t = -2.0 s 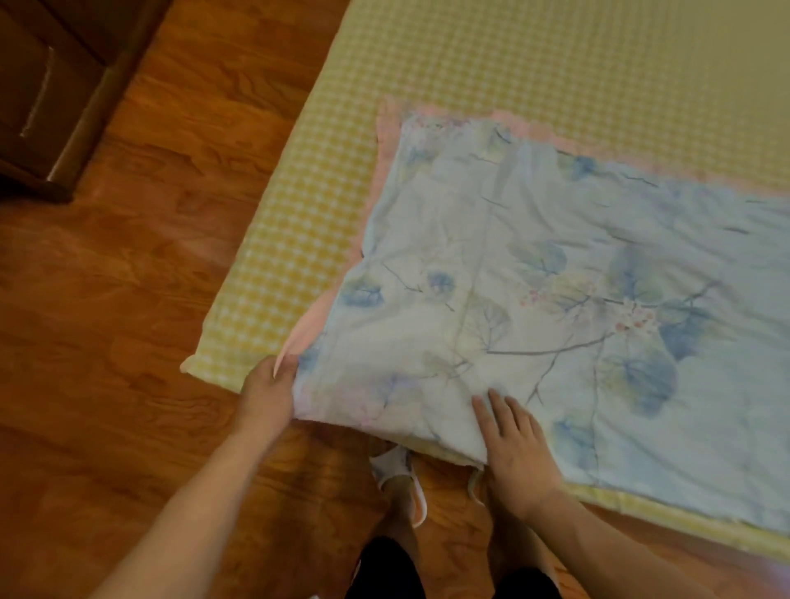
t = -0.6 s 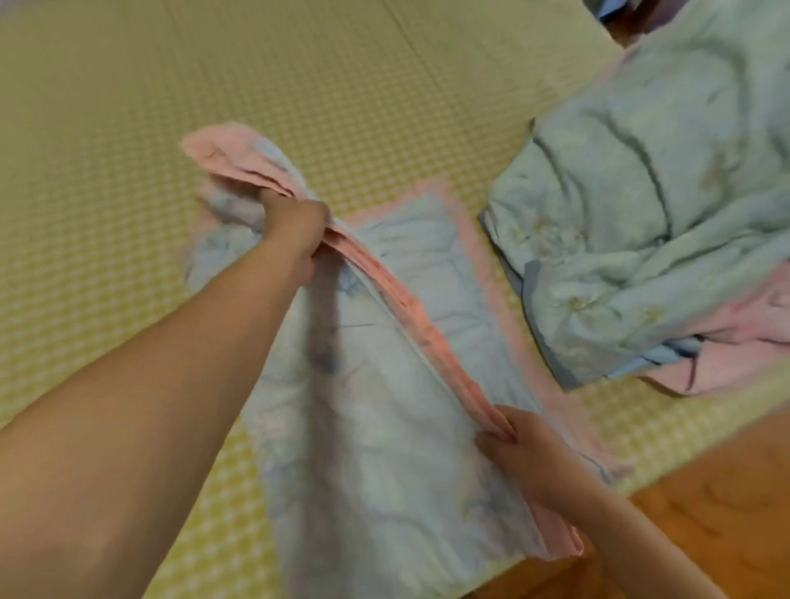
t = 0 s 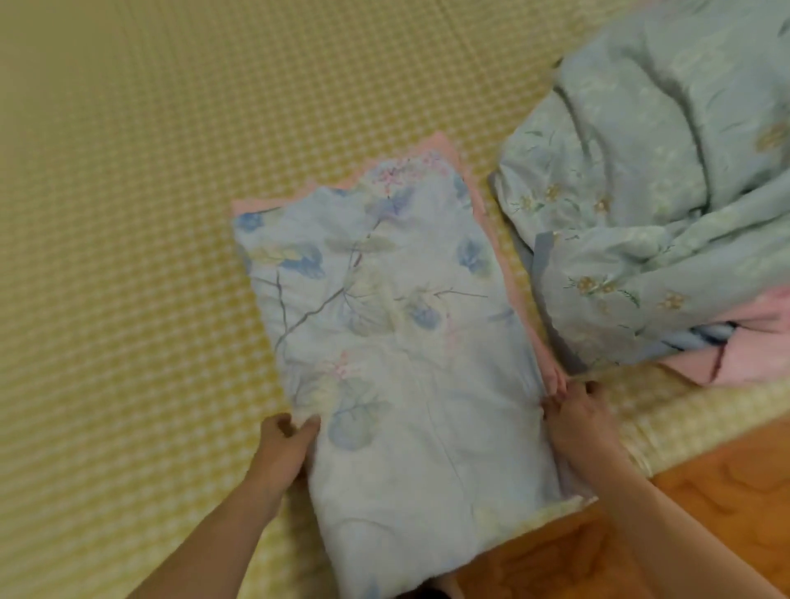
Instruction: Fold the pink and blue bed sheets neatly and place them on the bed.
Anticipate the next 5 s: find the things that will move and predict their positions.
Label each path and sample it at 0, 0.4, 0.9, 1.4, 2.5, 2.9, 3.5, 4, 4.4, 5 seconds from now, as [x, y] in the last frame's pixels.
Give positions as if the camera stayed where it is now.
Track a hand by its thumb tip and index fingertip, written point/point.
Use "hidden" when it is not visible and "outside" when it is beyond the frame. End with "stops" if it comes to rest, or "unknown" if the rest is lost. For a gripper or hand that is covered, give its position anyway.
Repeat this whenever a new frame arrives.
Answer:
light blue leaf-print sheet with pink trim: [407, 358] [358, 361] [124, 436] [133, 426] [215, 318] [160, 324] [196, 323] [232, 400] [244, 398] [241, 389]
left hand: [319, 416]/[304, 424] [226, 467]/[238, 452] outside [42, 591]/[93, 579] [46, 516]/[49, 526] outside [69, 494]/[54, 517] [83, 597]/[90, 589] [52, 552]/[88, 558] [94, 543]/[107, 532]
right hand: [554, 399]/[566, 396] [486, 458]/[498, 460] outside [316, 322]/[313, 329] [339, 425]/[332, 432] [213, 362]/[197, 374] [385, 339]/[391, 335] [427, 417]/[463, 414] [191, 392]/[192, 350] [127, 329]/[149, 301]

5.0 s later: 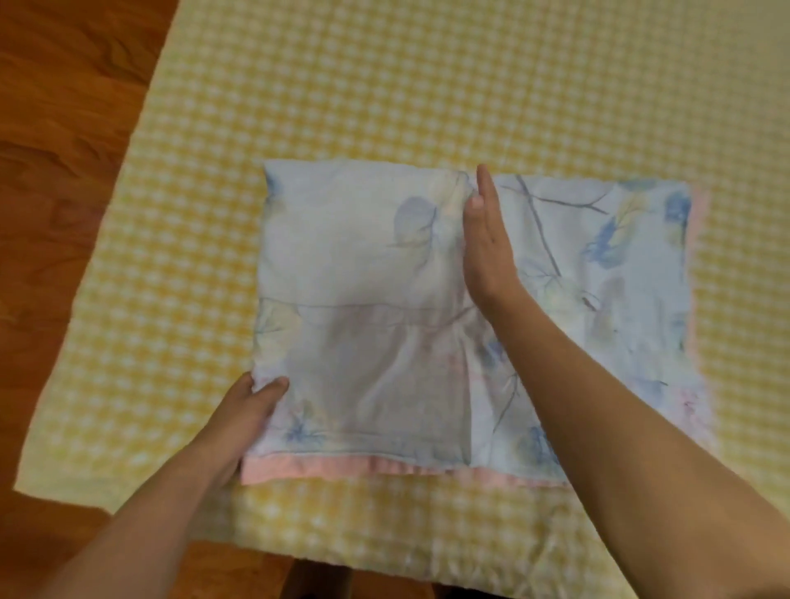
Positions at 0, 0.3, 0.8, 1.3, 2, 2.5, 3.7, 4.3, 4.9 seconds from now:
light blue leaf-print sheet with pink trim: [472, 321] [473, 322] [515, 317] [531, 328] [528, 326] [528, 326] [471, 358] [448, 336] [405, 133]
left hand: [286, 382]/[293, 376] [285, 386]/[293, 376] [478, 386]/[469, 295] [632, 361]/[621, 320] [599, 384]/[568, 334] [587, 459]/[554, 442] [404, 380]/[345, 359] [312, 305]/[326, 284] [239, 241]/[203, 191]
right hand: [470, 207]/[480, 185] [479, 350]/[484, 320] [534, 353]/[509, 347] [678, 333]/[672, 326] [720, 295]/[703, 303] [710, 438]/[719, 442] [591, 243]/[607, 221] [681, 225]/[639, 208] [678, 257]/[667, 260]

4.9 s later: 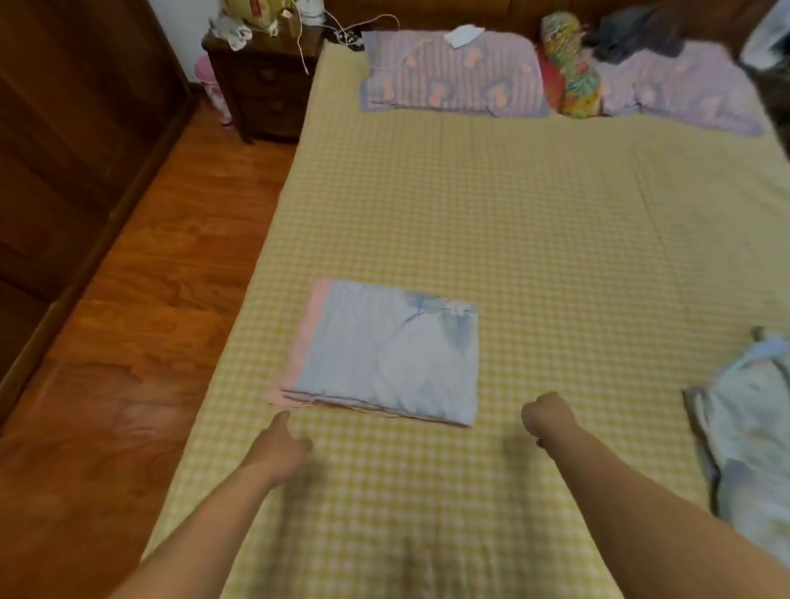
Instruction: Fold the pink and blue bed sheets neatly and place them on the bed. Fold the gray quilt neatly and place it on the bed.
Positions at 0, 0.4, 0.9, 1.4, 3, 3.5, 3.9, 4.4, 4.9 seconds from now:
gray floral quilt: [747, 445] [747, 445] [747, 445] outside outside outside outside outside outside
left hand: [309, 442]/[285, 415] [517, 429]/[516, 428] outside outside outside unknown
right hand: [532, 415]/[534, 414] [714, 487]/[705, 482] outside outside outside unknown

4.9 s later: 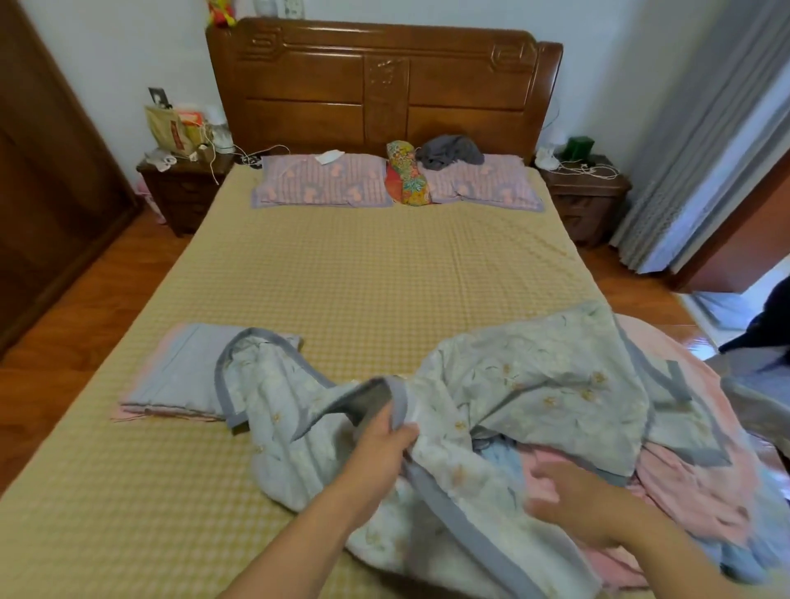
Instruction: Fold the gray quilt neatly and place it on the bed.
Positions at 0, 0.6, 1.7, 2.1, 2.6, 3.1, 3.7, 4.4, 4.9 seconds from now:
gray floral quilt: [463, 432] [467, 436] [440, 444] [421, 440] [422, 410] [430, 405] [423, 418] [405, 442] [389, 469]
left hand: [415, 423]/[425, 400] [433, 497]/[471, 437] [281, 441]/[268, 446] [267, 408]/[264, 409] [294, 443]/[294, 448] [305, 453]/[325, 449] [290, 449]/[305, 455] [262, 557]/[292, 551] [209, 558]/[199, 567]
right hand: [514, 502]/[516, 483] [528, 513]/[511, 536] [591, 380]/[568, 377] [549, 555]/[546, 551] [307, 437]/[317, 396] [328, 420]/[329, 408] [333, 426]/[334, 430] [562, 494]/[554, 474] unknown

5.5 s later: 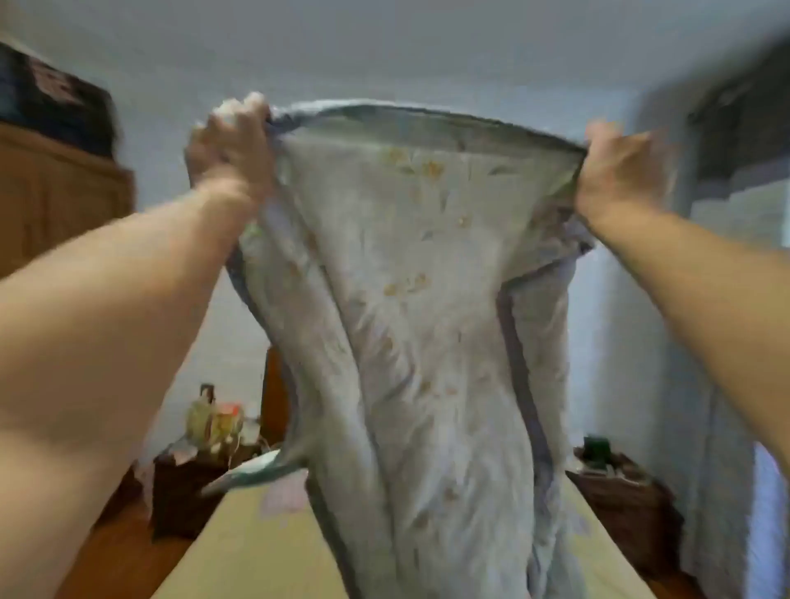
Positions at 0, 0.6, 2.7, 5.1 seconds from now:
gray floral quilt: [420, 346] [578, 441] outside hidden
left hand: [258, 129]/[262, 128] [382, 291]/[407, 292] [301, 443]/[311, 442] unknown
right hand: [598, 164]/[590, 164] outside [582, 446]/[582, 443] unknown

